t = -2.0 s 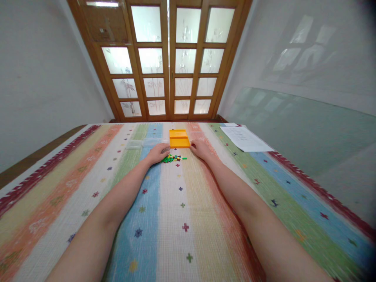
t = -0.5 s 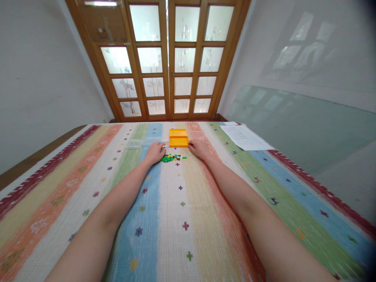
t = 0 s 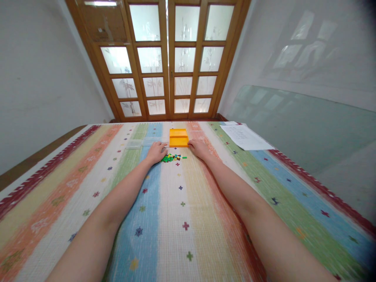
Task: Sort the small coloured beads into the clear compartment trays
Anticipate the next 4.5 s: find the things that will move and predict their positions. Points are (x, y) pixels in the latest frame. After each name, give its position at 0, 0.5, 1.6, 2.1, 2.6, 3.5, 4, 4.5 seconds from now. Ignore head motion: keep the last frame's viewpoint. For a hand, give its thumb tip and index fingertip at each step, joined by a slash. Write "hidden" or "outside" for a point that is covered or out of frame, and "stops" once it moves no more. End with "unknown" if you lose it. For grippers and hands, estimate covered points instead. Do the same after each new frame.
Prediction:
clear hinged plastic box: (151, 142) (151, 142) (152, 141) (149, 140) (168, 149) (169, 142) (153, 141) (152, 142)
left hand: (167, 150)/(167, 146) (168, 149)/(169, 145) (150, 146)/(150, 137) (149, 143)/(146, 135) (173, 153)/(170, 141) (163, 149)/(163, 135) (148, 147)/(146, 134) (149, 147)/(149, 141)
right hand: (190, 146)/(188, 146) (190, 145)/(188, 146) (193, 142)/(190, 141) (190, 141)/(187, 141) (174, 153)/(171, 147) (184, 139)/(182, 140) (190, 144)/(189, 143) (189, 145)/(189, 146)

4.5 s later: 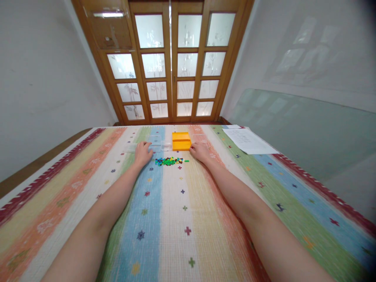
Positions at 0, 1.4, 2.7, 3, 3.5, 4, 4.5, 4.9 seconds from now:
clear hinged plastic box: (132, 148) (132, 148) (127, 149) (135, 148) (166, 156) (172, 157) (137, 144) (137, 145)
left hand: (151, 150)/(152, 144) (159, 150)/(161, 150) (126, 156)/(125, 145) (134, 154)/(131, 142) (170, 159)/(167, 149) (170, 166)/(168, 146) (131, 149)/(130, 137) (130, 153)/(133, 143)
right hand: (191, 149)/(192, 150) (189, 149)/(189, 150) (191, 144)/(189, 144) (179, 149)/(177, 151) (171, 157)/(167, 155) (178, 147)/(176, 149) (185, 143)/(183, 147) (185, 146)/(184, 150)

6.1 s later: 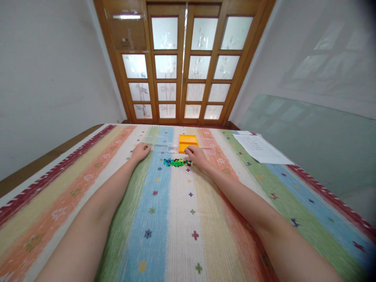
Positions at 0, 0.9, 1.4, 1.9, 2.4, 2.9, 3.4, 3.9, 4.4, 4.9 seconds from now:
left hand: (150, 147)/(149, 150) (172, 158)/(172, 151) (171, 157)/(172, 152) (171, 157)/(171, 152) (171, 157)/(172, 151) (171, 157)/(171, 151) (170, 157)/(171, 151) (169, 157)/(170, 151) (166, 157)/(167, 151) (157, 151)/(157, 146)
right hand: (187, 150)/(187, 154) (177, 144)/(178, 144) (178, 142)/(179, 144) (178, 142)/(180, 144) (180, 141)/(180, 144) (179, 142)/(179, 144) (185, 145)/(183, 143) (208, 153)/(203, 150) (204, 154)/(201, 154) (202, 153)/(199, 150)

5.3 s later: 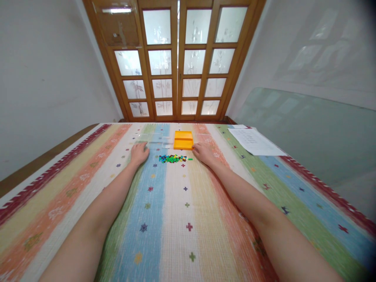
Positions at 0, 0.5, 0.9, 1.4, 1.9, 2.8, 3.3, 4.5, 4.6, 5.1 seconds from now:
left hand: (148, 150)/(148, 144) (149, 150)/(151, 146) (149, 150)/(150, 146) (149, 150)/(151, 147) (150, 150)/(151, 145) (163, 150)/(166, 145) (172, 160)/(174, 155) (173, 160)/(177, 160) stops
right hand: (194, 151)/(192, 149) (195, 150)/(192, 149) (195, 150)/(192, 149) (194, 149)/(192, 150) (194, 148)/(193, 149) (195, 148)/(193, 145) (192, 159)/(191, 159) (189, 158)/(188, 158) (188, 158)/(187, 157) (186, 157)/(183, 157)

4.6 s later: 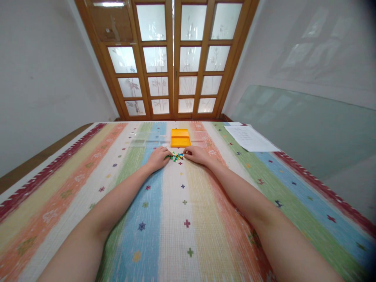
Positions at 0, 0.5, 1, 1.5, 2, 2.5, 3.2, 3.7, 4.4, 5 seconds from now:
small green bead: hidden hidden hidden (169, 150) (140, 140) (133, 140) hidden hidden (137, 143) (137, 143)
left hand: (170, 158)/(173, 157) (169, 158)/(171, 157) (171, 158)/(173, 158) (169, 153)/(170, 152) (140, 139)/(142, 139) (132, 143)/(134, 137) (136, 142)/(136, 137) (144, 143)/(146, 139) (162, 151)/(165, 151) (164, 154)/(168, 153)

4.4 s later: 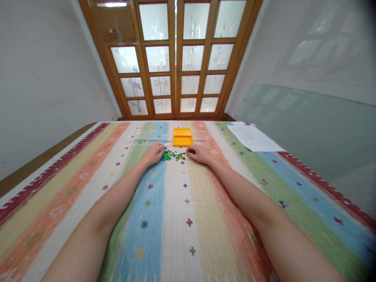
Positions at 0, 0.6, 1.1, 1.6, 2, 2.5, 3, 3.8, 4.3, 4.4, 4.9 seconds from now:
left hand: (164, 151)/(167, 150) (166, 153)/(170, 152) (167, 153)/(170, 152) (166, 153)/(170, 151) (167, 153)/(170, 153) (168, 152)/(171, 152) (166, 151)/(169, 154) (168, 153)/(172, 153) (169, 154)/(173, 156) stops
right hand: (191, 154)/(188, 154) (187, 156)/(185, 155) (195, 145)/(193, 144) (200, 142)/(197, 138) (196, 145)/(193, 142) (193, 146)/(190, 144) (192, 147)/(189, 146) (191, 148)/(188, 147) stops

